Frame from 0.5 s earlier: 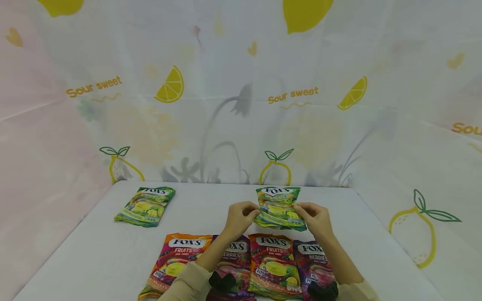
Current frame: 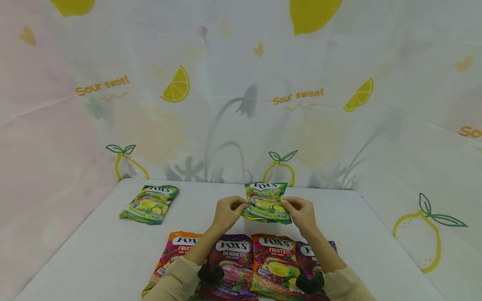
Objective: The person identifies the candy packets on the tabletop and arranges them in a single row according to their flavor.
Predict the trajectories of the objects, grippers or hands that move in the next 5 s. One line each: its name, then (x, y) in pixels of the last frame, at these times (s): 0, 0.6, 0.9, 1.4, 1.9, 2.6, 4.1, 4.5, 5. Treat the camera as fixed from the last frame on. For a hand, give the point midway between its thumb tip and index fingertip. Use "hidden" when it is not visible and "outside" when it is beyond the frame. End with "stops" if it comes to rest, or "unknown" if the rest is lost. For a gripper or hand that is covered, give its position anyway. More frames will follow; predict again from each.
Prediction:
green Fox's candy packet: (266, 202) (251, 197) (243, 195) (230, 195) (216, 196) (196, 201) (190, 202) stops
left hand: (244, 205) (229, 199) (221, 197) (207, 197) (192, 198) (171, 201) (164, 205) (164, 208) (164, 209)
right hand: (277, 201) (262, 195) (254, 194) (240, 193) (224, 195) (204, 200) (199, 204) (199, 209) (199, 210)

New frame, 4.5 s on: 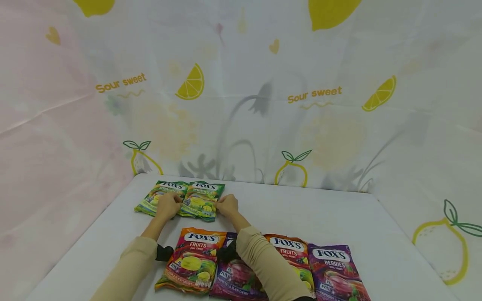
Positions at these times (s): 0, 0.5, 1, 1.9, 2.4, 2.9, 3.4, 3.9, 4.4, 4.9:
left hand: (176, 204) (176, 205) (176, 206) (175, 206) (176, 205) (182, 211) (185, 218) (193, 228) (189, 233) (196, 238)
right hand: (211, 206) (210, 208) (210, 208) (209, 202) (207, 203) (207, 207) (213, 217) (215, 227) (217, 235) (222, 242)

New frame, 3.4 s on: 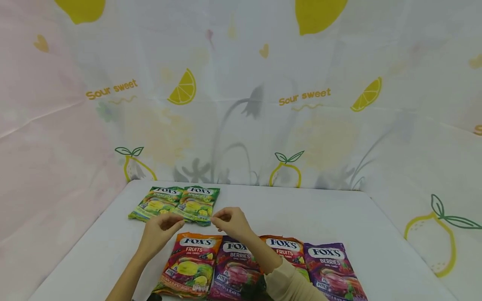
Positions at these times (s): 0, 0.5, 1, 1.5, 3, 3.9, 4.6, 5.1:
left hand: (179, 222) (188, 232) (184, 238) (191, 243) (218, 249) (223, 251) (234, 250) (243, 250)
right hand: (208, 220) (211, 230) (212, 239) (218, 245) (251, 249) (255, 252) (263, 250) (274, 251)

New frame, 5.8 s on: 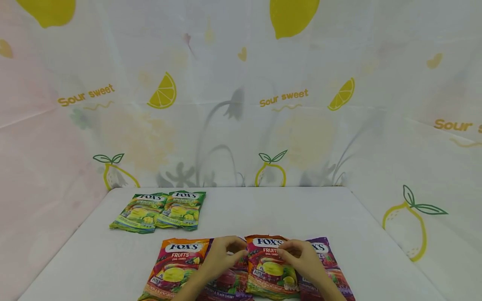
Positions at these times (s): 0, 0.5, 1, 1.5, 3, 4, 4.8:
left hand: (244, 251) (253, 252) (261, 255) (270, 259) (294, 265) (297, 277) (306, 283)
right hand: (274, 251) (280, 251) (288, 252) (297, 253) (323, 260) (331, 271) (339, 273)

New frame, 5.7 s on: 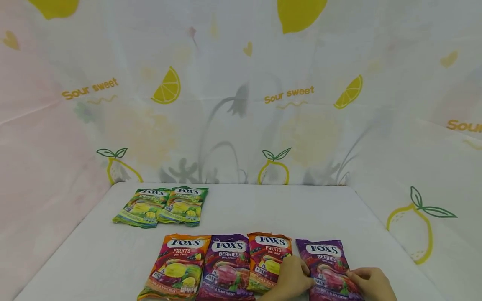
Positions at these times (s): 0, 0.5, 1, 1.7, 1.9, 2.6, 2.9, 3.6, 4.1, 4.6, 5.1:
purple Fox's Berries candy packet: (328, 271) (330, 269) (324, 262) (305, 254) (301, 252) (278, 241) (268, 237) (252, 230) (239, 222) (229, 214) (225, 207)
left hand: (312, 281) (309, 278) (300, 267) (281, 258) (277, 256) (255, 246) (245, 242) (228, 234) (216, 228) (207, 219) (202, 211)

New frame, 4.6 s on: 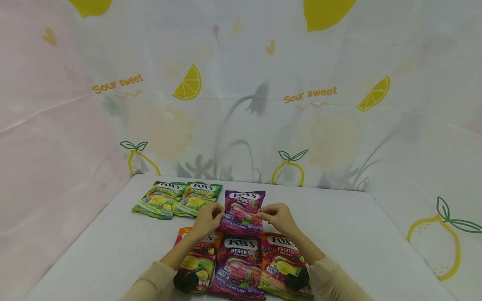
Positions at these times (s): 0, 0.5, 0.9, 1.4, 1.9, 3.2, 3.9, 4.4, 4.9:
purple Fox's Berries candy packet: (242, 212) (239, 205) (238, 201) (238, 198) (235, 199) (234, 203) stops
left hand: (220, 215) (216, 208) (216, 202) (216, 199) (212, 200) (214, 205) (214, 205) (216, 208) (220, 211)
right hand: (253, 215) (248, 208) (247, 204) (246, 200) (243, 201) (246, 207) (248, 205) (253, 205) (258, 208)

